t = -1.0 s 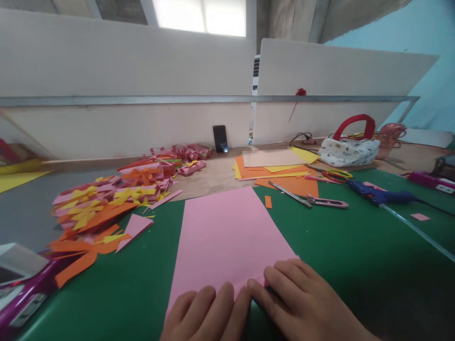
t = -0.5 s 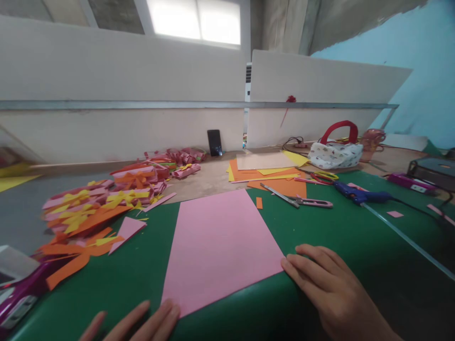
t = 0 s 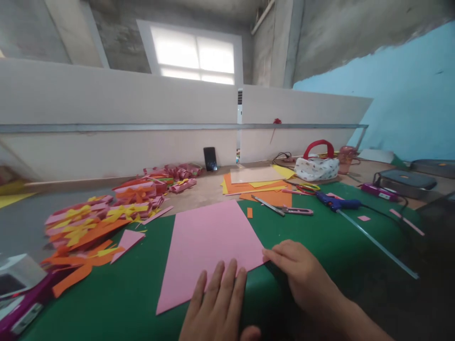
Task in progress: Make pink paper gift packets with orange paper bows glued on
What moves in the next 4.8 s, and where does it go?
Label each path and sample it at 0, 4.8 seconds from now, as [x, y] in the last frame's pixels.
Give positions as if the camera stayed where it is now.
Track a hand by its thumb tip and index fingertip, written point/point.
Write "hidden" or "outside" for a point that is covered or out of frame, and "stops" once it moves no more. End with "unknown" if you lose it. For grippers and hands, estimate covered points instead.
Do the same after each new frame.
silver craft knife: [270, 207] [275, 274]
right hand: [285, 257]/[265, 248] [306, 290]/[284, 279]

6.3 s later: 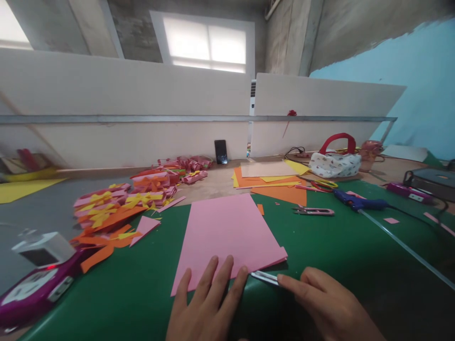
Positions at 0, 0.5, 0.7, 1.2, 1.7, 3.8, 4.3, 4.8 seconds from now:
pink paper sheet: [227, 239] [243, 235] [242, 234] [241, 234] [243, 234] [249, 237] [239, 232] [230, 225]
silver craft knife: [267, 278] [290, 269] [289, 270] [284, 275] [280, 276] hidden [246, 284] [256, 278]
left hand: [243, 322]/[245, 273] [267, 316]/[262, 263] [266, 314]/[261, 265] [267, 313]/[262, 264] [249, 337]/[245, 277] outside/[221, 287] outside/[227, 290] [229, 274]/[242, 272]
right hand: [300, 303]/[277, 280] [325, 291]/[301, 272] [327, 298]/[301, 272] [322, 303]/[296, 280] [316, 303]/[289, 279] unknown

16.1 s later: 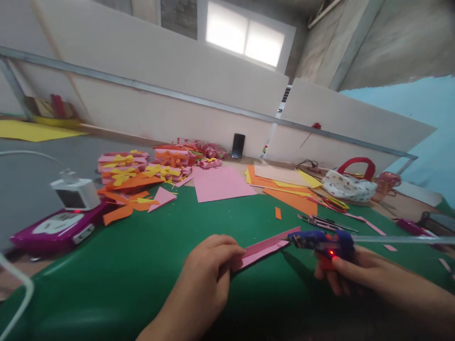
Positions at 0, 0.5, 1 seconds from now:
folded pink paper strip: [264, 248] [260, 251] [250, 258]
blue hot glue gun: [327, 244] [311, 237] [293, 243]
left hand: [229, 259]/[249, 265] [230, 261]/[248, 268] [229, 258]/[246, 242]
right hand: [326, 258]/[321, 276] [315, 248]/[324, 269] [298, 253]/[310, 272]

